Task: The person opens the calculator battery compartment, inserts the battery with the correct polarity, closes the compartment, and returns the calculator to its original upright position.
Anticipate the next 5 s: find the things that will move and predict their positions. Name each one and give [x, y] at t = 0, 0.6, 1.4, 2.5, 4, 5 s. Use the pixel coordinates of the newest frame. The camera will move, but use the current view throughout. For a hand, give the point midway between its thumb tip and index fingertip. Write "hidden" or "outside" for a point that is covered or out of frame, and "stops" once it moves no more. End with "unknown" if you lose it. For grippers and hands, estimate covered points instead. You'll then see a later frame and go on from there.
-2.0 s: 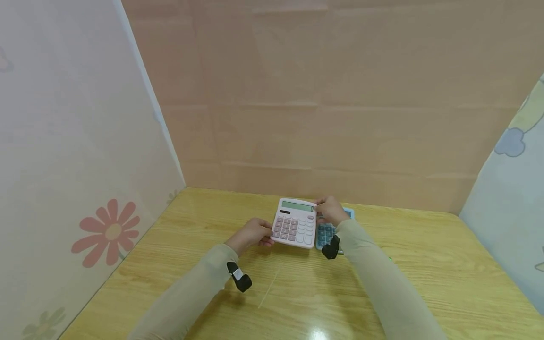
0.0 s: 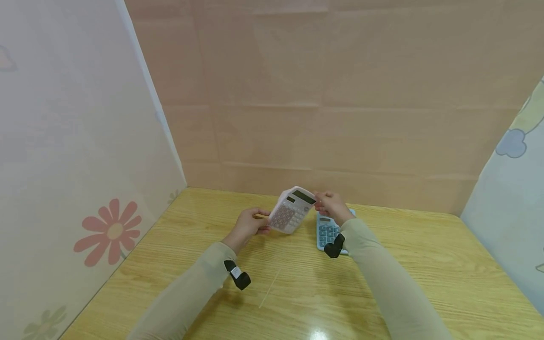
pink calculator: [291, 210] [292, 207] [292, 211] [293, 216] [302, 238] [311, 273]
pink battery cover: hidden hidden [299, 205] [300, 210] [310, 231] [319, 266]
left hand: [275, 219] [275, 220] [270, 219] [272, 220] [280, 242] [287, 277]
right hand: [320, 197] [320, 198] [321, 201] [318, 205] [330, 226] [341, 265]

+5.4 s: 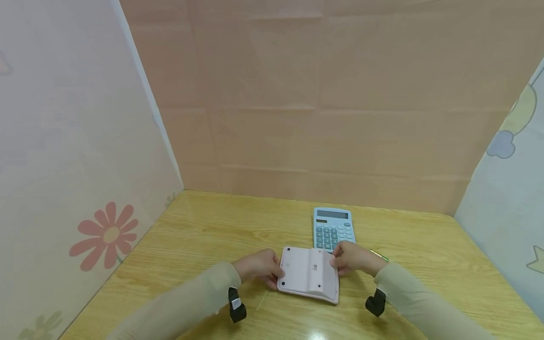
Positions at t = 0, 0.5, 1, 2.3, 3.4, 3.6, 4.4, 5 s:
right hand: [338, 265] [338, 266] [338, 266] [339, 267] [321, 269] stops

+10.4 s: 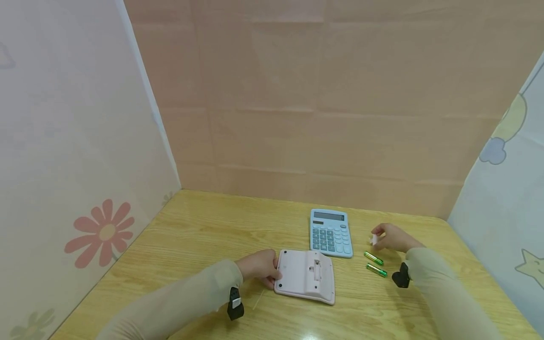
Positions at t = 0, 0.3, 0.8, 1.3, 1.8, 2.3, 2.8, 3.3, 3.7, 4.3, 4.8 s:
right hand: [380, 244] [378, 244] [376, 244] [376, 244] [376, 245] [376, 245] [375, 242] [379, 237] [375, 248] [374, 255] [375, 258]

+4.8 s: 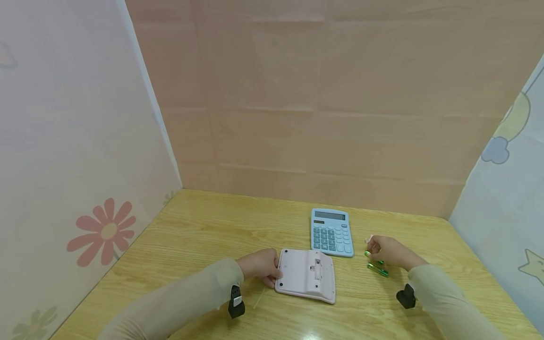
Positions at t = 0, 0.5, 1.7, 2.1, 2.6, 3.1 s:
green and gold battery: [375, 258] [373, 257] [373, 256] [374, 257] [371, 252] [346, 253]
right hand: [376, 257] [375, 260] [376, 259] [377, 259] [372, 254] [346, 254]

